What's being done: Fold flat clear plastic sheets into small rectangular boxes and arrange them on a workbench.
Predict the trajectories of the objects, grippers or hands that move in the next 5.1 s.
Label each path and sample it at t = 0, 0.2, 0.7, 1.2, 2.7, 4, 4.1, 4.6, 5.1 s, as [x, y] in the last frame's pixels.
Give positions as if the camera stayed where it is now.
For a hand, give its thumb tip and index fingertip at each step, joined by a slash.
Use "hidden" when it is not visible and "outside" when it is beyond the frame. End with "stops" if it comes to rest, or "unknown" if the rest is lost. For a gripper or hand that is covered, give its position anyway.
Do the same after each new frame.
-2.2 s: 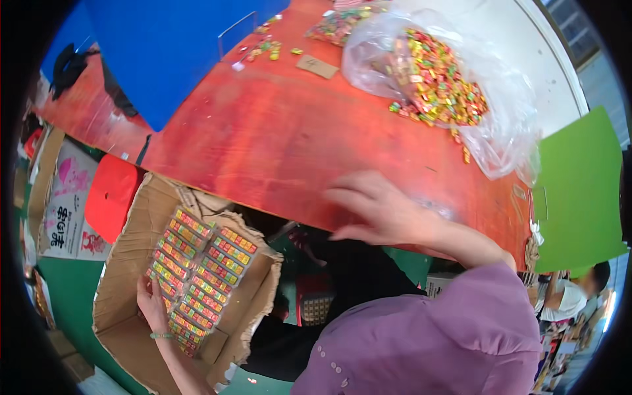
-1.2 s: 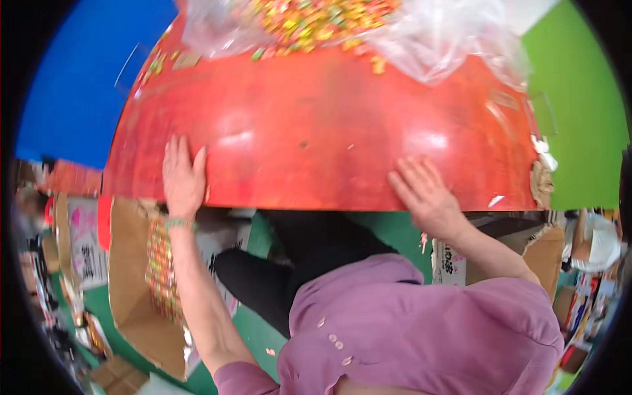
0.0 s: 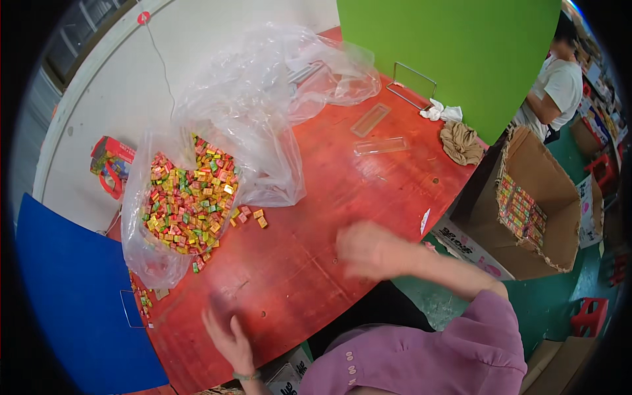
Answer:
large clear bag of colorful candies: [197, 193] [197, 193] [197, 193] [200, 198] [197, 194] [181, 204] [172, 214] stops
clear plastic tray: [370, 119] [370, 119] [353, 168] [340, 162] stops
clear plastic tray: [380, 147] [377, 146] [333, 188] [345, 210] stops
left hand: [232, 320]/[209, 310] [301, 261]/[290, 242] [335, 193]/[317, 177] [308, 204]/[302, 195] [128, 234]/[128, 228] [135, 250]/[119, 262] [145, 264]/[123, 271] [240, 283]/[210, 272] [240, 331]/[230, 323]
right hand: [349, 274]/[343, 257] [378, 142]/[371, 126] [352, 191]/[349, 187] [267, 167]/[266, 130] [254, 134]/[256, 119] [219, 161]/[226, 125] [221, 157]/[227, 125] [271, 208]/[268, 180] [333, 276]/[317, 256]

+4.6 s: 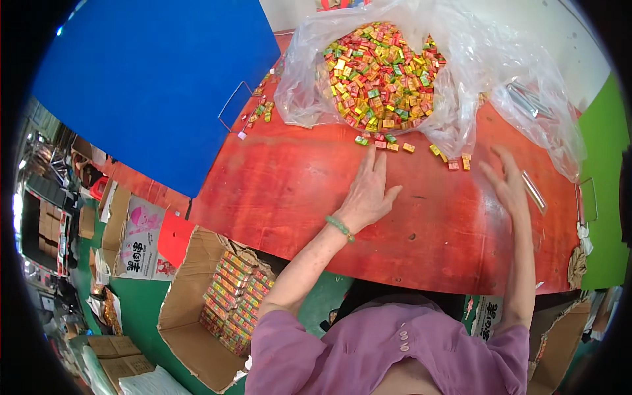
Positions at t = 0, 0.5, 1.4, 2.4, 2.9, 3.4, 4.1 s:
clear plastic tray: [534, 191] [534, 191] [534, 191] [534, 191] [534, 191] [525, 186] [515, 197]
clear plastic tray: [523, 225] [523, 225] [523, 225] [513, 223] [491, 228] [503, 236] [485, 250]
left hand: [398, 187]/[380, 152] [360, 226]/[353, 210] [333, 284]/[332, 288] [335, 303]/[334, 295] [435, 246]/[437, 231] [480, 220]/[480, 213] [495, 210]/[496, 208]
right hand: [483, 166]/[493, 146] [471, 258]/[479, 233] [394, 244]/[400, 213] [508, 228]/[516, 216] [491, 227]/[496, 221] [527, 200]/[527, 196] [511, 215]/[520, 213]

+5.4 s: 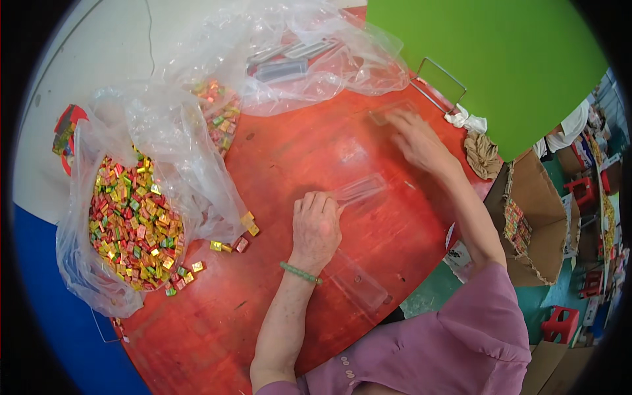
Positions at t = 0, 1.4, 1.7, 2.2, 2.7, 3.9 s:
clear plastic tray: [355, 279] [359, 250] [373, 246] [428, 156] hidden hidden
clear plastic tray: [355, 191] [412, 130] stops
stack of clear plastic trays: [281, 70] [281, 70] [281, 70] [281, 70] [281, 70] [271, 107]
left hand: [339, 209]/[336, 206] [323, 245]/[312, 249] [346, 243]/[337, 248] [331, 134]/[324, 108] [294, 114]/[287, 96] [278, 102]/[280, 97]
right hand: [396, 137]/[387, 119] [383, 216]/[377, 195] [384, 241]/[379, 230] [436, 148]/[434, 144] [335, 74]/[330, 69] [286, 135]/[284, 100]

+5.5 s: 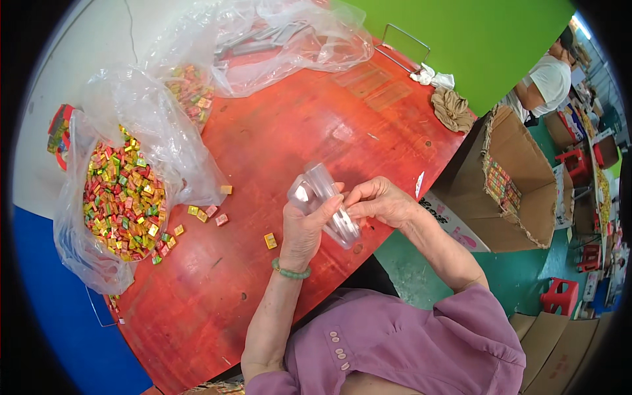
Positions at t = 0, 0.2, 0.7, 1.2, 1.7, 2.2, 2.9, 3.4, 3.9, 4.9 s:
stack of clear plastic trays: [325, 206] [337, 197] [341, 194] [334, 192] [336, 191] [354, 206] [344, 198] [342, 196] [356, 198] [355, 201]
clear plastic tray: hidden hidden [400, 115] [393, 105] [385, 103] stops
clear plastic tray: hidden hidden hidden hidden hidden hidden [409, 122] [399, 114] stops
left hand: [335, 198]/[327, 179] [349, 192]/[344, 175] [351, 191]/[347, 175] [343, 186]/[342, 170] [348, 187]/[345, 171] [367, 203]/[366, 186] [356, 193]/[356, 179] [355, 189]/[356, 177] [368, 200]/[363, 185] [361, 201]/[363, 188]
right hand: [350, 213]/[346, 210] [362, 208]/[355, 205] [421, 127]/[415, 120] [417, 108]/[409, 103] [366, 199]/[365, 184] [381, 217]/[379, 216] [434, 126]/[424, 117] [409, 141]/[406, 133] [375, 202]/[376, 204] [381, 205]/[391, 207]

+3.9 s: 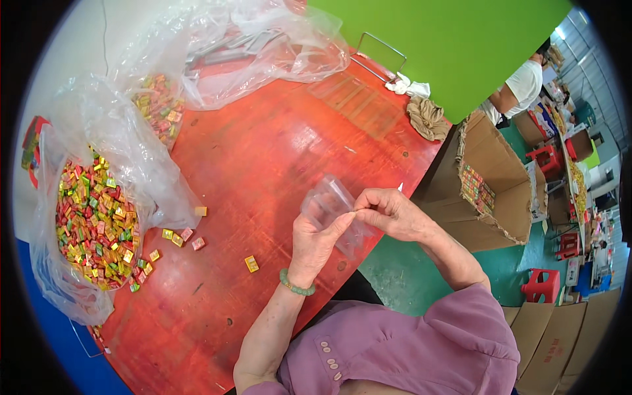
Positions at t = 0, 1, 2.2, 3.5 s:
stack of clear plastic trays: [338, 215] [337, 219] [321, 214] [323, 213]
left hand: [349, 216]/[343, 200] [343, 217]/[343, 204] [330, 211]/[327, 196] [334, 209]/[331, 196]
right hand: [356, 217]/[357, 219] [363, 220]/[373, 221] [421, 150]/[413, 141] [336, 96]/[340, 78]

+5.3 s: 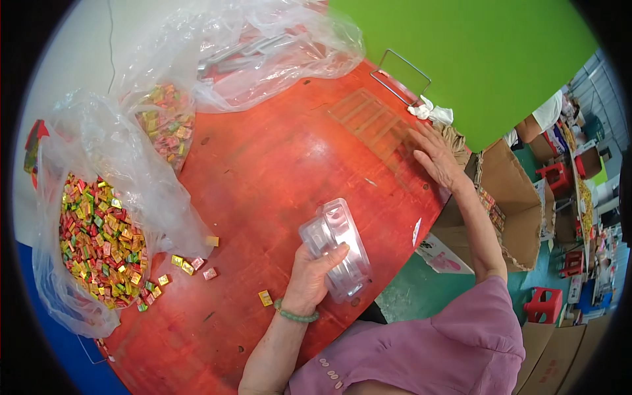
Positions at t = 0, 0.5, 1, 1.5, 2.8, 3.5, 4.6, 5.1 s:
clear plastic tray: [350, 104] [344, 103] [334, 98] [322, 92] stops
clear plastic tray: [372, 124] [367, 124] [359, 117] [349, 109] stops
clear plastic tray: [361, 115] [356, 113] [348, 108] [338, 101] stops
stack of clear plastic trays: [336, 251] [334, 253] [335, 254] [321, 242] [323, 255] [323, 254] [326, 253] [336, 255]
clear plastic tray: [412, 167] [405, 161] [396, 153] [385, 144] stops
clear plastic tray: hidden hidden hidden hidden [389, 208] [404, 160] stops
clear plastic tray: hidden hidden hidden hidden [372, 222] [367, 218] [427, 180] [418, 176]
left hand: [346, 247]/[342, 234] [343, 252]/[343, 237] [346, 252]/[346, 240] [333, 243]/[324, 226] [331, 241]/[327, 227] [333, 240]/[328, 226] [330, 241]/[326, 221] [345, 249]/[343, 224]
right hand: [415, 153]/[412, 130] [367, 140]/[363, 116] unknown

